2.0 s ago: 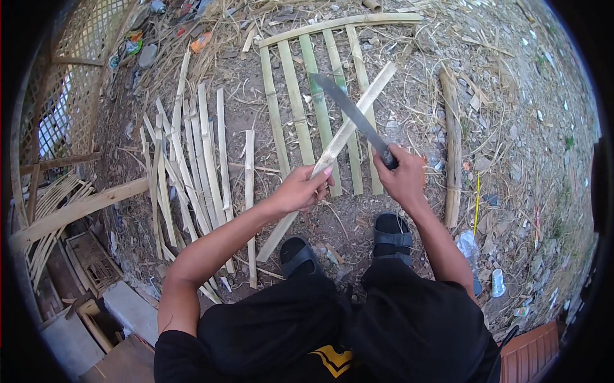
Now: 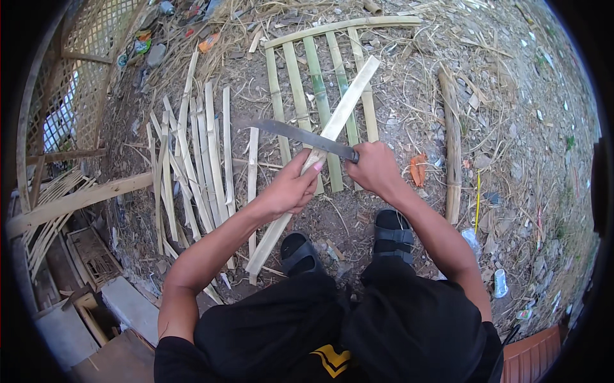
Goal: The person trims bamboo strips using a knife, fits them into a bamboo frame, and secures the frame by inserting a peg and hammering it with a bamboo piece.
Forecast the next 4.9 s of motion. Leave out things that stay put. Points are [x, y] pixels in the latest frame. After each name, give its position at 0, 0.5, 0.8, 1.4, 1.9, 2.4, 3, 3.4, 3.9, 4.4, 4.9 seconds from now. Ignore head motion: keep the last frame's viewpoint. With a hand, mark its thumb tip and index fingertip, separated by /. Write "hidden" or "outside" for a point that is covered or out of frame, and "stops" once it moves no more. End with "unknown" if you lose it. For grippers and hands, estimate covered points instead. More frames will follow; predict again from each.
long knife with black handle: [317, 141] [362, 111] [482, 94] [316, 144] [386, 107] [331, 124] [320, 141] [455, 99] [335, 140] [324, 145] [336, 130]
flat bamboo strip: [317, 159] [310, 167] [273, 186] [315, 154] [299, 183] [304, 159] [318, 158] [294, 197] [298, 171] [298, 177] [294, 182]
left hand: [321, 166]/[321, 154] [311, 183]/[315, 173] [276, 199]/[283, 199] [317, 161]/[307, 169] [299, 196]/[291, 208] [301, 169]/[294, 163] [312, 171]/[313, 162] [286, 212]/[292, 204] [297, 186]/[304, 197] [300, 195]/[300, 204] [295, 198]/[303, 201]
right hand: [352, 160]/[356, 159] [398, 125]/[403, 124] [471, 104]/[475, 115] [349, 160]/[353, 160] [415, 130]/[422, 132] [369, 146]/[374, 151] [355, 158]/[360, 160] [453, 110]/[460, 119] [368, 162]/[374, 166] [366, 157]/[371, 156] [374, 155]/[378, 159]

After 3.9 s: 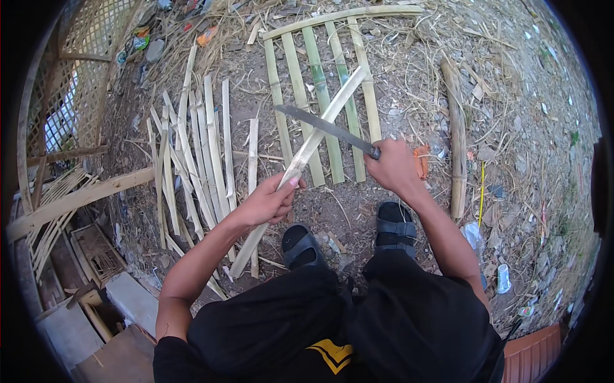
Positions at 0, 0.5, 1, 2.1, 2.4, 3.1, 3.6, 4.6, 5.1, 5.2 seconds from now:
long knife with black handle: [336, 131] [325, 136] [336, 121] [294, 144] [443, 89] [451, 91] [359, 111] [316, 134] [373, 73] [376, 68]
flat bamboo strip: [298, 163] [298, 169] [294, 175] [296, 163] [289, 194] [274, 183] [280, 162] [315, 160] [332, 120] [321, 96]
left hand: [297, 179]/[304, 190] [300, 187]/[300, 196] [295, 191]/[303, 193] [292, 175]/[303, 187] [287, 201]/[297, 215] [272, 199]/[283, 211] [287, 173]/[289, 182] [323, 175]/[327, 170] [140, 80]/[252, 39] [101, 97]/[238, 28]
right hand: [370, 154]/[376, 158] [368, 148]/[373, 147] [376, 146]/[380, 150] [337, 156]/[343, 158] [430, 107]/[434, 116] [441, 104]/[446, 113] [371, 146]/[382, 156] [350, 162]/[348, 141] [375, 115]/[377, 96] [373, 109]/[378, 92]

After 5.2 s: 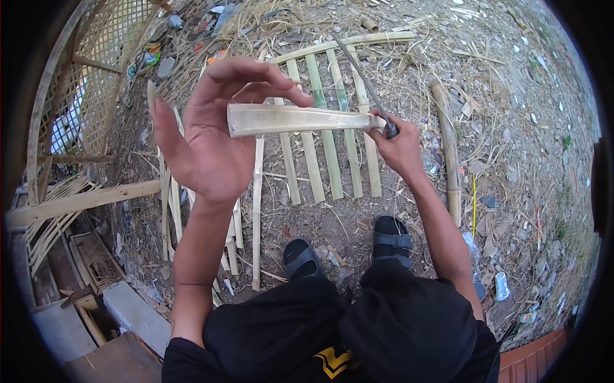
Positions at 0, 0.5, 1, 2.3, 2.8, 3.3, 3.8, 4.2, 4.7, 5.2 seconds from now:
long knife with black handle: [370, 92] [405, 85] [417, 106] [414, 114] [412, 101] [410, 102] [426, 71] [432, 92] [435, 75] [402, 117]
flat bamboo strip: [321, 119] [395, 62] [424, 89] [420, 101] [414, 83] [401, 81] [391, 82] [394, 75] [383, 76] [406, 84]
left hand: [146, 99]/[263, 60] outside outside outside outside outside outside outside outside outside
right hand: [368, 130]/[372, 114] [398, 126]/[403, 129] [414, 129]/[421, 141] [413, 134]/[421, 145] [411, 136]/[414, 143] [408, 127]/[407, 141] [408, 119]/[414, 129] [423, 132]/[424, 144] [403, 135]/[406, 141] [405, 140]/[410, 146]

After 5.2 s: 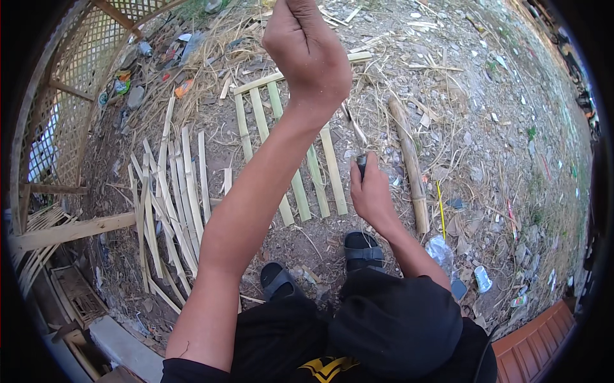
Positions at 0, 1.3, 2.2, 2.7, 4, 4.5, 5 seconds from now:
long knife with black handle: [355, 139] [351, 147] [290, 170] [284, 175] [351, 129] [296, 169] [332, 140]
flat bamboo strip: [349, 113] [302, 136] [296, 184] [290, 185] [280, 211] [281, 200] [284, 203]
left hand: outside [240, 101]/[247, 87] [301, 191]/[300, 196] [296, 189]/[295, 193] [282, 217]/[282, 225] [284, 212]/[282, 220] [288, 214]/[288, 219]
right hand: [359, 160]/[365, 165] [348, 140]/[335, 156] [318, 197]/[324, 201] [323, 182]/[327, 183] [362, 154]/[367, 159] [328, 182]/[333, 186] [357, 164]/[361, 171]

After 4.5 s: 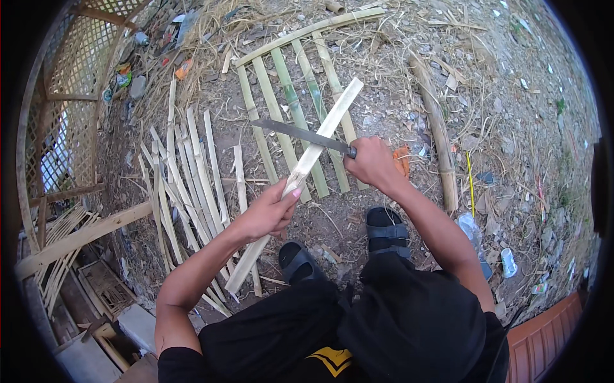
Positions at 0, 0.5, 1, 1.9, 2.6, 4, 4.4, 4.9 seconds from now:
long knife with black handle: [315, 138] [353, 105] [318, 137] [368, 91] [357, 99] [395, 62] [363, 62] [451, 47]
flat bamboo strip: [297, 176] [300, 180] [303, 177] [273, 191] [281, 199] [260, 151] [256, 155] [262, 148]
thick round bamboo piece: [439, 128] [439, 128] [439, 128] [439, 128] [439, 128] [454, 134] stops
left hand: [300, 189]/[299, 198] [305, 192]/[306, 196] [306, 194]/[308, 198] [276, 206]/[275, 216] [281, 212]/[285, 215] [271, 164]/[269, 168] [268, 169]/[266, 171] [274, 161]/[271, 165]
right hand: [350, 152]/[356, 155] [383, 131]/[387, 139] [362, 144]/[368, 148] [387, 115]/[394, 119] [385, 123]/[390, 128] [410, 78]/[425, 87] [378, 70]/[393, 76] [445, 55]/[445, 67]

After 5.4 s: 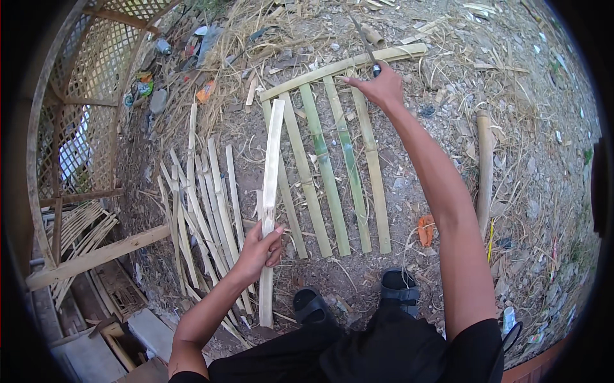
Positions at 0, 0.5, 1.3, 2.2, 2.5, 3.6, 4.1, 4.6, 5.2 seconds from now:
long knife with black handle: [369, 53] [352, 52] [551, 96] [391, 175] [387, 177] [398, 197] [402, 189] stops
flat bamboo strip: [269, 213] [255, 220] [293, 195] [285, 197] [281, 202] [326, 192] [362, 181] [367, 179] [370, 179]
left hand: [281, 228]/[279, 229] [267, 234]/[266, 234] [304, 212]/[303, 209] [287, 216]/[284, 199] [281, 221]/[279, 203] [329, 215]/[321, 198] [368, 196]/[359, 183] [371, 195]/[364, 182] [373, 196]/[368, 184]
right hand: [347, 82]/[375, 72] [349, 73]/[365, 73] [533, 109]/[543, 114] [377, 197]/[386, 197] [373, 201]/[383, 204] [393, 224]/[399, 224] [397, 223]/[405, 207] [396, 227]/[402, 212] [396, 228]/[400, 215]

